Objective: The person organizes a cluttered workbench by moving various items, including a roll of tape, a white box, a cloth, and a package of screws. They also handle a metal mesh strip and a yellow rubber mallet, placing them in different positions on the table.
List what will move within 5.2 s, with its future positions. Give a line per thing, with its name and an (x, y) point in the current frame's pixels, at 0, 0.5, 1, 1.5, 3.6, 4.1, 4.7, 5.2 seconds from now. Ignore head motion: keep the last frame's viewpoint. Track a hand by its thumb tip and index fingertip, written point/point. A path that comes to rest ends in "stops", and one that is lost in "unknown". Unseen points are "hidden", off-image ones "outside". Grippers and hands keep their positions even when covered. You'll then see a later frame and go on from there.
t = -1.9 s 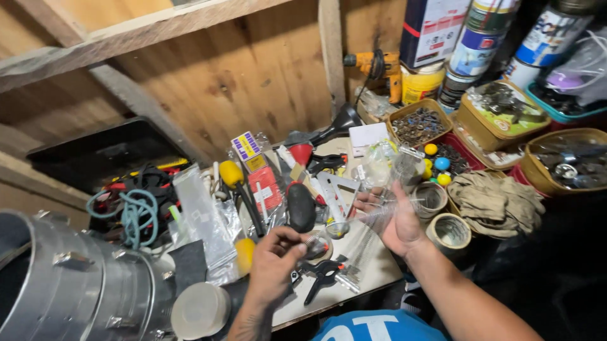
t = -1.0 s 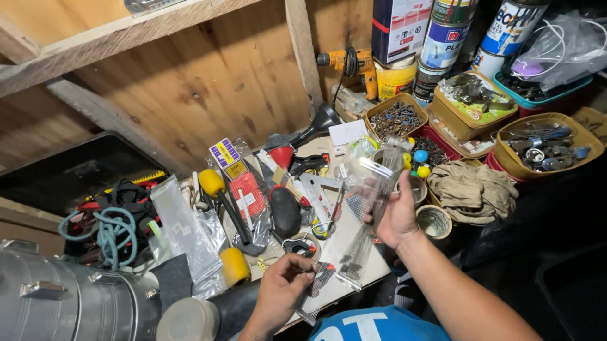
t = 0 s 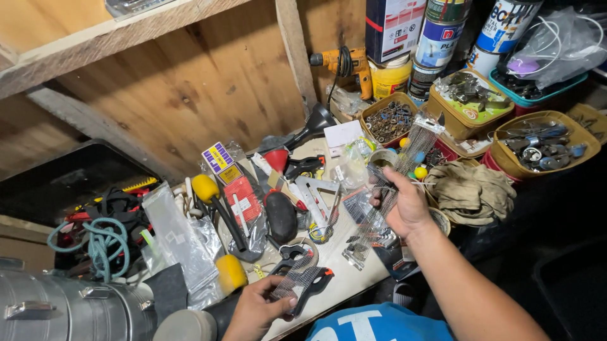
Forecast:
snare wires in clear plastic sleeve: (394, 189) (381, 197) (356, 226) (361, 225) (532, 147) (537, 144) (498, 157) (498, 157)
bare metal snare wire strip: (298, 276) (263, 242) (295, 275) hidden hidden hidden hidden hidden
left hand: (297, 301)/(292, 286) (221, 272)/(217, 262) (300, 288)/(300, 273) (328, 285)/(307, 251) unknown
right hand: (383, 169)/(377, 169) (369, 177)/(369, 180) (386, 181)/(351, 196) (362, 188)/(355, 198) (552, 126)/(547, 129) (587, 118)/(570, 130) (470, 187)/(466, 184) (399, 253)/(394, 247)

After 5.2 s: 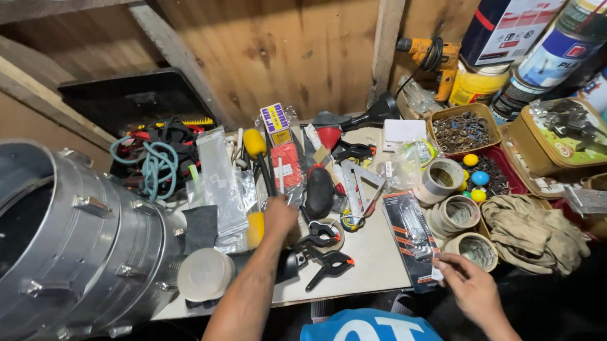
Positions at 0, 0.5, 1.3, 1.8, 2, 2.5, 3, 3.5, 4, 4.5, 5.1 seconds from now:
white marker pen: (281, 175) (280, 172) (401, 266) (411, 272) (414, 272) (413, 270) (399, 275) (396, 275) (396, 276) (423, 280) (460, 306)
black spring clamp with orange tips: (330, 265) (330, 265) (330, 265) (363, 243) (369, 236) stops
black spring clamp with orange tips: (321, 236) (321, 236) (321, 236) (321, 236) (323, 233) (256, 194) (360, 259) (360, 266) stops
roll of masking tape: (327, 236) (327, 236) (327, 236) (327, 236) (327, 236) (327, 236) (327, 236) (321, 237) (317, 207) (437, 217) (473, 249)
left hand: (291, 206)/(287, 201) (285, 188)/(282, 194) (347, 285)/(339, 278) (359, 271)/(361, 263) (314, 240)/(315, 232) (256, 211)/(258, 209) (348, 254)/(341, 251) (319, 237)/(319, 223) (310, 214)/(309, 208) (426, 243)/(438, 232) (464, 271)/(475, 257)
right hand: (440, 264)/(435, 258) (469, 293)/(468, 286) (399, 262)/(396, 265) (410, 266)/(408, 274) (414, 267)/(411, 273) (412, 262)/(410, 270) (396, 272)/(394, 275) (387, 276)/(382, 274) (389, 272)/(386, 271) (418, 277)/(415, 272) (453, 301)/(447, 295)

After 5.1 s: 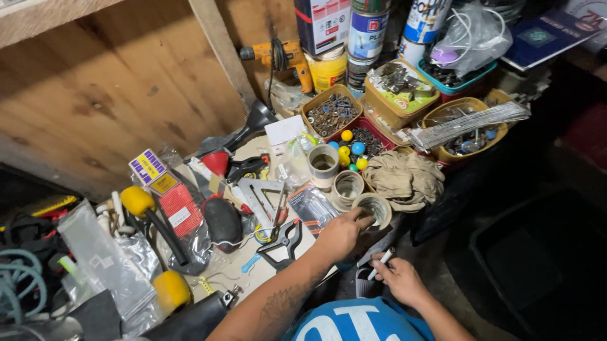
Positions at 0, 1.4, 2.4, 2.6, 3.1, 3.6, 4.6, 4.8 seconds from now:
white marker pen: (380, 264) (324, 267) (349, 266) (337, 266) (326, 263) (342, 263) (336, 258) (341, 255)
black and red oval sanding block: (223, 224) (223, 224) (210, 240) (181, 250) (224, 258) (203, 246) stops
left hand: (366, 235)/(371, 219) (258, 284)/(254, 272) (207, 238)/(195, 241) (183, 253)/(177, 254) (223, 261)/(211, 259) (248, 250)/(245, 240) (259, 263)/(259, 256) (241, 259)/(242, 250)
right hand: (375, 263)/(371, 259) (318, 267)/(316, 265) (344, 266)/(340, 264) (333, 264)/(330, 262) (321, 263)/(318, 261) (337, 261)/(334, 259) (330, 256)/(327, 257) (335, 254)/(332, 253)

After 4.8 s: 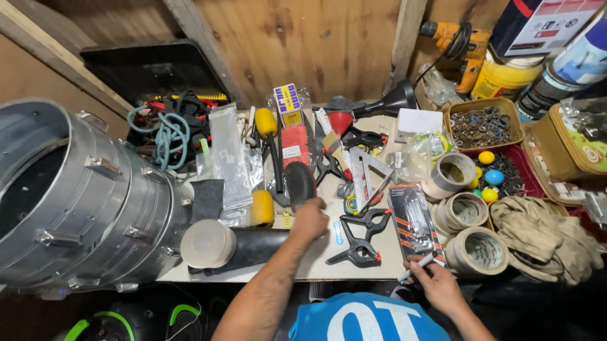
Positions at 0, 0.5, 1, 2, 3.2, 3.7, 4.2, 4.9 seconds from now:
white marker pen: (416, 267) (416, 266) (415, 262) (397, 244) hidden hidden hidden hidden
small blue plastic tab: (338, 232) (338, 232) (338, 232) hidden (363, 218) (397, 210) (379, 215) (383, 218)
small yellow tab with string: (286, 220) (304, 222) (325, 225) hidden (347, 204) (344, 207) (353, 206) (356, 214)
left hand: (320, 215)/(323, 209) (286, 210)/(287, 208) (325, 223)/(324, 212) (325, 219)/(325, 216) (344, 208)/(345, 202) (337, 212)/(337, 202) (336, 219)/(340, 206) (352, 217)/(352, 214)
right hand: (412, 263)/(407, 261) (414, 263)/(408, 260) (411, 258)/(406, 256) (390, 237)/(391, 233) (356, 208)/(356, 204) (379, 197)/(377, 195) (364, 208)/(362, 200) (365, 210)/(365, 204)

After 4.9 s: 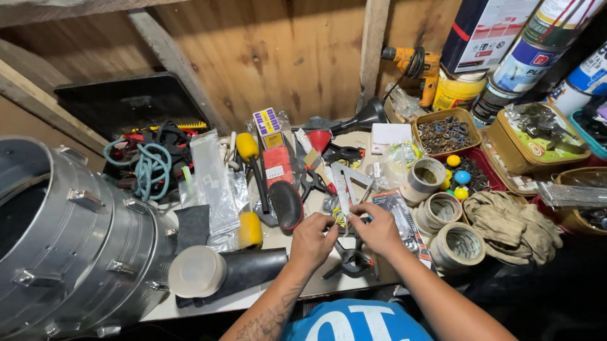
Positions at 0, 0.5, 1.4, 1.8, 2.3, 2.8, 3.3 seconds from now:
right hand: (349, 217)/(348, 212) (348, 220)/(345, 216) (346, 225)/(342, 222) (345, 228)/(341, 224) (345, 236)/(344, 233) (346, 222)/(348, 213) (351, 224)/(350, 213)

